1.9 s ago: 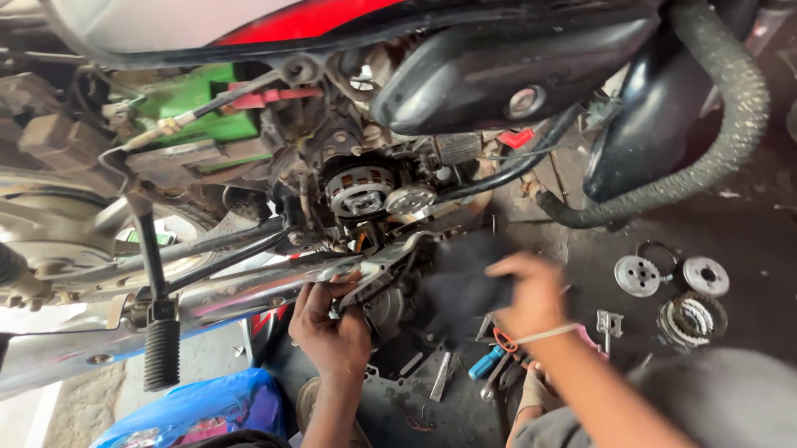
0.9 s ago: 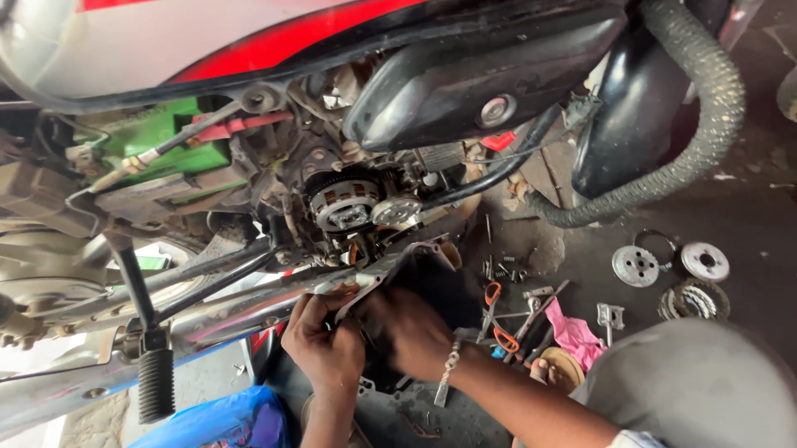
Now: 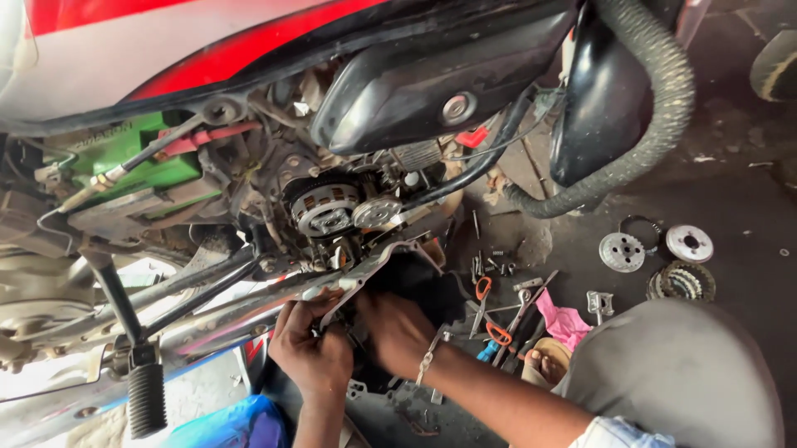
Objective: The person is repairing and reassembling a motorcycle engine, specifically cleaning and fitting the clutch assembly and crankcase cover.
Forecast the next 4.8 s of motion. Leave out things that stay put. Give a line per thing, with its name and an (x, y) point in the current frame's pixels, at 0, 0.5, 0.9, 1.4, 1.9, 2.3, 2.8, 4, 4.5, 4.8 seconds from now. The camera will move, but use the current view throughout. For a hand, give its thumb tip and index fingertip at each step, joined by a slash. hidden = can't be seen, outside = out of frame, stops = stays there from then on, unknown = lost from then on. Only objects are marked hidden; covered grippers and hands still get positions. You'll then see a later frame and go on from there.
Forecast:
silver metal crankcase cover: (380, 281) (373, 310) (371, 319) (370, 313) (364, 312) (369, 314) (380, 320) stops
dark cleaning cloth: (421, 289) (431, 293) (453, 288) (424, 288) (422, 291) (433, 291) (491, 295) (412, 311) (414, 307) (425, 302)
right hand: (375, 331)/(361, 302) (440, 288)/(442, 278) (449, 316)/(438, 313) (406, 340)/(409, 284) (414, 338)/(398, 293) (411, 325)/(406, 295) (521, 269)/(513, 266) (408, 336)/(403, 313) (408, 344)/(391, 331) (422, 328)/(414, 322)

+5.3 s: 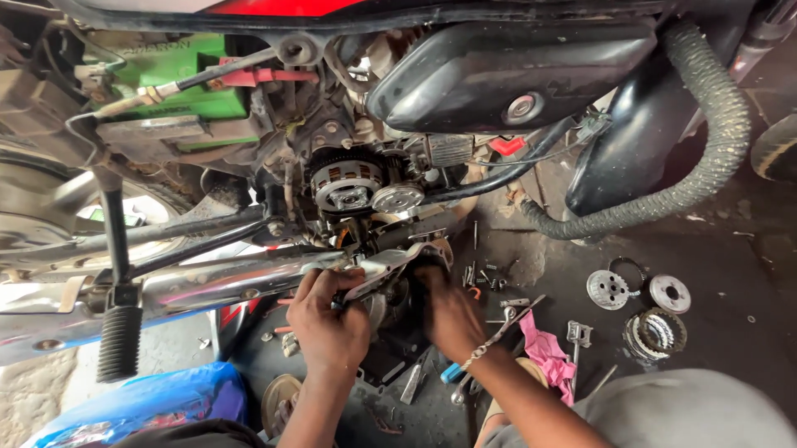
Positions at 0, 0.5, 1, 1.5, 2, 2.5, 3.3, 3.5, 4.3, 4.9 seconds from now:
dark cleaning cloth: (423, 284) (422, 277) (416, 287) (445, 345) (429, 282) (512, 347) (445, 276) (445, 276) (455, 351) (389, 338)
left hand: (344, 303)/(352, 280) (342, 302)/(350, 277) (340, 300)/(346, 276) (343, 301)/(350, 275) (348, 294)/(353, 273) (342, 297)/(349, 276) (346, 297)/(350, 276) (345, 296)/(350, 276) (340, 294)/(347, 272) (328, 305)/(326, 287)
right hand: (430, 301)/(420, 271) (425, 300)/(419, 279) (430, 300)/(413, 272) (440, 305)/(426, 297) (428, 288)/(428, 270) (498, 302)/(495, 296) (445, 296)/(439, 277) (444, 302)/(440, 284) (450, 317)/(453, 310) (391, 346)/(394, 306)

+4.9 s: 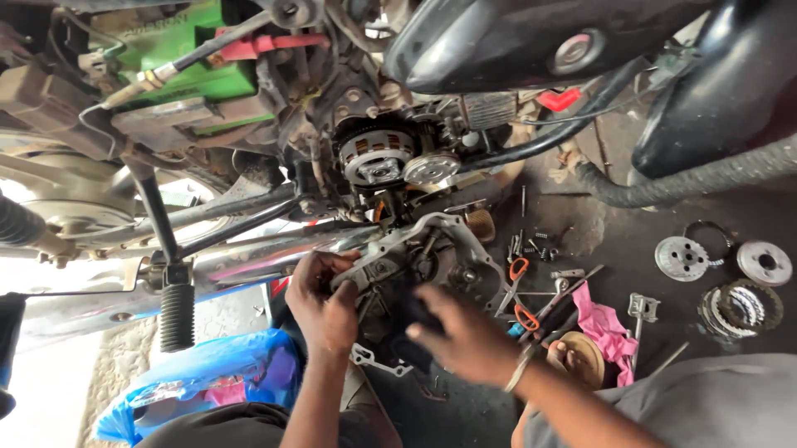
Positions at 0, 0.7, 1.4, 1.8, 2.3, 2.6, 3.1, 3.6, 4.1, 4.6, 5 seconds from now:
silver metal crankcase cover: (411, 268) (406, 277) (430, 283) (431, 277) (435, 274) (429, 283) (418, 273) stops
dark cleaning cloth: (411, 321) (395, 317) (448, 372) (397, 328) (394, 334) (446, 417) (400, 334) (415, 353) (437, 352) (432, 356) (424, 351)
left hand: (345, 287)/(343, 269) (352, 293)/(350, 288) (359, 293)/(358, 287) (364, 296)/(363, 286) (367, 294)/(367, 285) (366, 287)/(362, 277) (366, 283)/(362, 272) (365, 276)/(360, 267) (368, 273)/(365, 267) (370, 273)/(367, 264) (372, 268)/(366, 263)
right hand: (412, 330)/(417, 287) (391, 358)/(383, 336) (466, 379)/(444, 373) (398, 348)/(391, 331) (400, 348)/(385, 346) (456, 406)/(436, 422) (373, 361)/(391, 338) (399, 379)/(413, 358) (408, 363)/(408, 340) (430, 386)/(428, 366) (413, 362)/(414, 345)

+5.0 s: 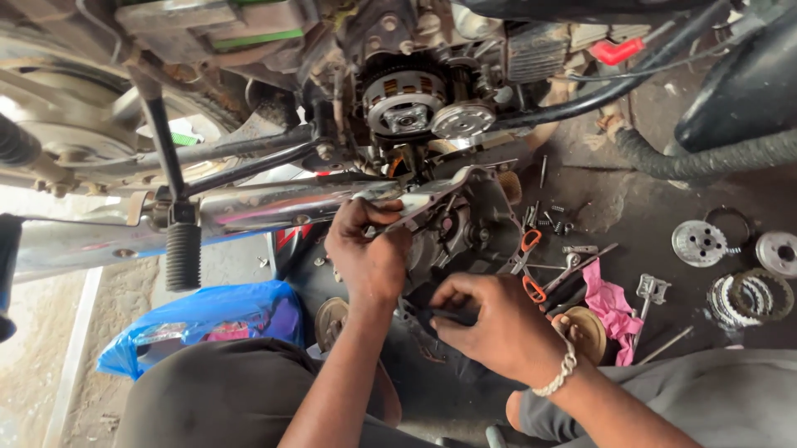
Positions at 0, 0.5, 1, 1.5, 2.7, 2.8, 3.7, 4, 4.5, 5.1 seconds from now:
silver metal crankcase cover: (448, 234) (442, 230) (440, 237) (443, 238) (437, 260) (439, 260) (440, 257) (437, 258) (426, 262) (411, 256)
dark cleaning cloth: (446, 317) (429, 304) (437, 317) (430, 314) (424, 335) (426, 335) (448, 327) (435, 326) (546, 293) (451, 271)
left hand: (397, 229)/(391, 222) (401, 230)/(392, 222) (396, 232)/(388, 226) (394, 235)/(387, 228) (383, 252)/(379, 251) (383, 252)/(380, 249) (388, 245)/(381, 240) (382, 249)/(377, 243) (348, 255)/(341, 245) (371, 260)/(364, 252)
right hand: (434, 328)/(435, 310) (416, 324)/(433, 309) (419, 322)/(427, 306) (416, 323)/(416, 310) (413, 337)/(430, 333) (413, 334)/(431, 332) (424, 355)/(426, 333) (422, 364)/(430, 345) (552, 341)/(540, 319) (430, 291)/(433, 276)

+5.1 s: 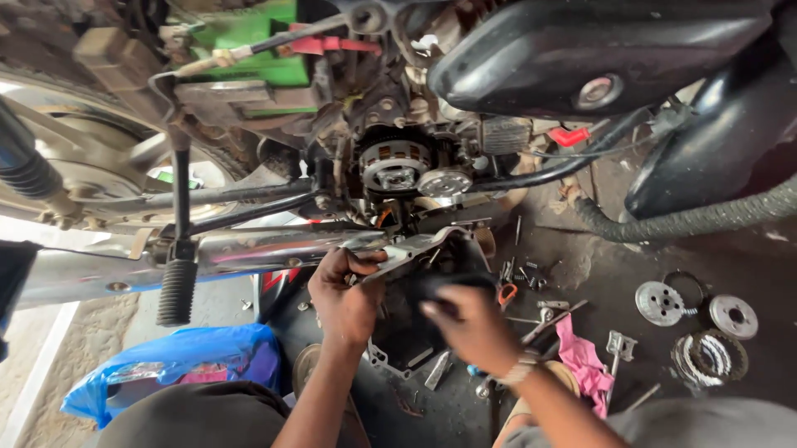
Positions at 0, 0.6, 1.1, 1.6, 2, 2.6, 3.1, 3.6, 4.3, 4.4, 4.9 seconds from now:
silver metal crankcase cover: (408, 280) (426, 275) (437, 271) (441, 272) (427, 279) (441, 267) (452, 277) (451, 275) (443, 275) (441, 268) (443, 267)
dark cleaning cloth: (442, 296) (437, 280) (427, 284) (424, 275) (460, 311) (405, 298) (382, 306) (385, 313) (391, 319) (400, 311) (402, 319)
right hand: (423, 312)/(426, 300) (422, 326)/(405, 289) (410, 307)/(394, 271) (418, 314)/(398, 283) (502, 358)/(504, 330) (405, 318)/(397, 290) (378, 326)/(375, 327) (392, 337)/(382, 327) (410, 338)/(404, 334) (416, 329)/(416, 327) (430, 328)/(417, 320)

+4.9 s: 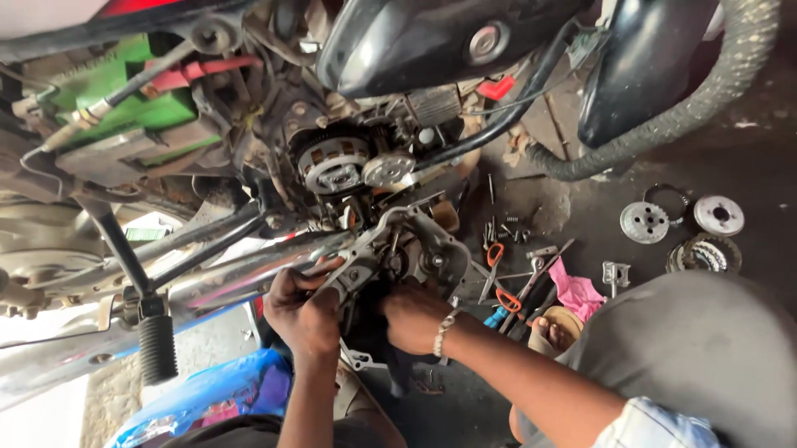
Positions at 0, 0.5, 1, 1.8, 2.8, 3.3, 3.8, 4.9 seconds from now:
silver metal crankcase cover: (392, 264) (396, 274) (377, 280) (365, 286) (374, 285) (373, 289) (365, 295) (369, 290)
dark cleaning cloth: (374, 321) (369, 321) (369, 327) (385, 284) (402, 266) (421, 308) (401, 272) (414, 295)
left hand: (328, 293)/(320, 289) (339, 290)/(330, 293) (321, 292)/(316, 297) (333, 285)/(322, 296) (332, 300)/(332, 296) (318, 297)/(310, 298) (317, 302)/(314, 302) (334, 305)/(329, 304)
right hand: (402, 324)/(390, 318) (385, 343)/(373, 329) (399, 341)/(387, 335) (383, 313)/(379, 294) (389, 286)/(397, 272) (396, 283)/(388, 286) (415, 293)/(406, 256) (409, 266)/(403, 253)

